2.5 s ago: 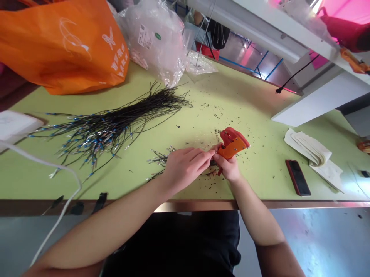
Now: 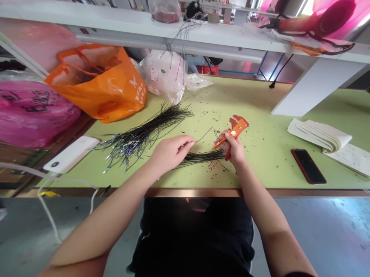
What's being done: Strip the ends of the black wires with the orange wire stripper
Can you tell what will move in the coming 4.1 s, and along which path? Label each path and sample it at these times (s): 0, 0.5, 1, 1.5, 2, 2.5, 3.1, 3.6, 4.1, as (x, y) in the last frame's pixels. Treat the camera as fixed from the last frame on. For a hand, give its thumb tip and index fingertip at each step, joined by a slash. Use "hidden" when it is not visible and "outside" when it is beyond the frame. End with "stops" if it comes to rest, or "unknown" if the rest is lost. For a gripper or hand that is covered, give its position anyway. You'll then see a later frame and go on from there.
orange wire stripper: (234, 134) (228, 135) (223, 136) (217, 141) (214, 144) stops
thin black wire: (191, 144) (192, 147) (188, 146) (181, 144) stops
left hand: (191, 143)/(193, 144) (194, 146)/(197, 148) (207, 143)/(207, 144) (195, 139)/(201, 137) (192, 138)/(199, 139) (194, 138)/(200, 139) (197, 141)/(203, 140) (195, 139)/(196, 138) (194, 140)/(197, 138)
right hand: (226, 133)/(224, 135) (217, 139)/(216, 137) (215, 141)/(213, 144) (213, 148)/(209, 152) (211, 151)/(208, 157) (213, 148)/(210, 156) stops

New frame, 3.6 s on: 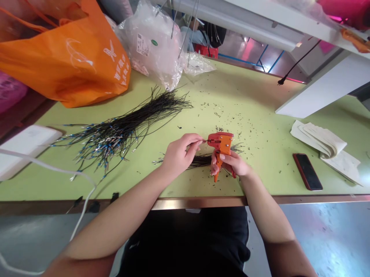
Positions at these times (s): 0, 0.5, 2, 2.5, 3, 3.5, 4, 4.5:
thin black wire: (184, 148) (183, 149) (184, 149) (178, 149) (184, 156) (184, 158) stops
left hand: (199, 142)/(201, 141) (198, 142)/(202, 141) (197, 141)/(203, 140) (190, 136)/(196, 137) (204, 146)/(207, 147) (206, 149)/(209, 148) (207, 150)/(211, 150) (207, 151)/(211, 152)
right hand: (220, 156)/(215, 163) (220, 154)/(215, 164) (219, 152)/(216, 164) (230, 148)/(221, 159) (232, 146)/(214, 153) (223, 146)/(210, 153) (224, 147)/(209, 149) (224, 147)/(209, 153)

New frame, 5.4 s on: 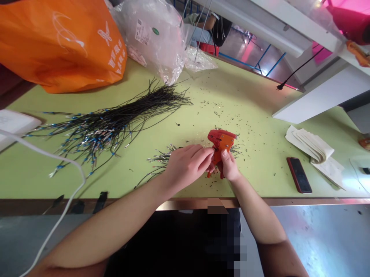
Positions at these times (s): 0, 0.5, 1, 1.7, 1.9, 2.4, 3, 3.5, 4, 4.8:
orange wire stripper: (222, 146) (222, 146) (233, 142) (230, 147) (228, 147) (224, 147) stops
right hand: (223, 149)/(211, 160) (222, 149)/(212, 160) (229, 144)/(220, 154) (216, 155)/(214, 153) (218, 155)/(212, 158) (231, 149)/(210, 161) (224, 151)/(212, 158) (223, 151)/(211, 158) (225, 150)/(207, 152) (226, 150)/(208, 157)

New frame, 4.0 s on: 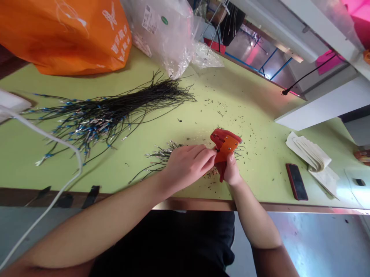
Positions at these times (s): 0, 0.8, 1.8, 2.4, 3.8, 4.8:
orange wire stripper: (225, 147) (225, 147) (225, 147) (237, 144) (249, 141) (249, 141)
thin black wire: (183, 161) (182, 161) (182, 162) (183, 162) (129, 108) hidden
left hand: (211, 153)/(213, 157) (211, 153)/(212, 157) (211, 154)/(213, 159) (211, 154)/(215, 158) (153, 103)/(151, 103) (201, 160)/(205, 158)
right hand: (228, 151)/(208, 152) (229, 152)/(209, 157) (227, 152)/(211, 162) (232, 145)/(222, 155) (240, 139)/(236, 141) (241, 138)/(236, 142)

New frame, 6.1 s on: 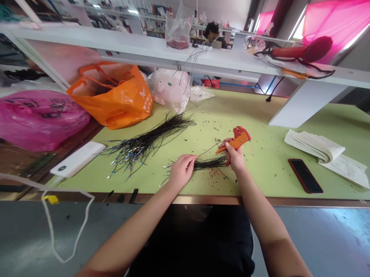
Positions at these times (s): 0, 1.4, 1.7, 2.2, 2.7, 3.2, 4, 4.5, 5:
orange wire stripper: (236, 143) (222, 147) (214, 151) (213, 152) stops
thin black wire: (196, 157) (186, 153) (181, 154) (178, 155) stops
left hand: (193, 160)/(197, 158) (204, 147)/(206, 145) (197, 147)/(198, 147) (195, 148)/(198, 150) (195, 148)/(197, 150) (195, 148)/(197, 151) (194, 149)/(197, 151) (195, 149)/(197, 152) (190, 150)/(197, 151)
right hand: (226, 143)/(225, 142) (214, 150)/(212, 154) (212, 155)/(207, 162) (213, 156)/(205, 164) (210, 158)/(205, 165) (208, 158)/(206, 166) (209, 158)/(208, 167) stops

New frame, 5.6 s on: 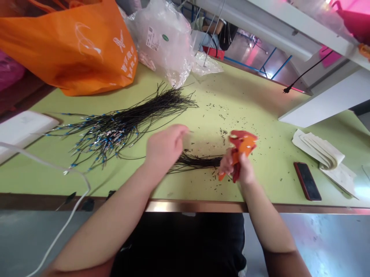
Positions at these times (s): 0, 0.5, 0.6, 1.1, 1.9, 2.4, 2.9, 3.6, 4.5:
orange wire stripper: (241, 148) (234, 147) (231, 147) (223, 148) (221, 147) (222, 149) (226, 150) stops
thin black wire: (157, 150) (176, 153) (176, 154) (177, 156) (178, 157) (179, 159) (181, 165) stops
left hand: (180, 133)/(189, 133) (202, 145)/(205, 145) (203, 146)/(206, 145) (205, 149)/(207, 152) (208, 149)/(208, 153) (210, 152)/(212, 154) (213, 154)/(214, 157) (213, 158)/(216, 162) (214, 159)/(217, 163)
right hand: (242, 151)/(233, 164) (234, 149)/(222, 155) (232, 150)/(220, 155) (228, 152)/(210, 155) (225, 151)/(209, 155) (225, 151)/(210, 150) (231, 150)/(213, 152) (230, 152)/(214, 158) (229, 154)/(214, 166)

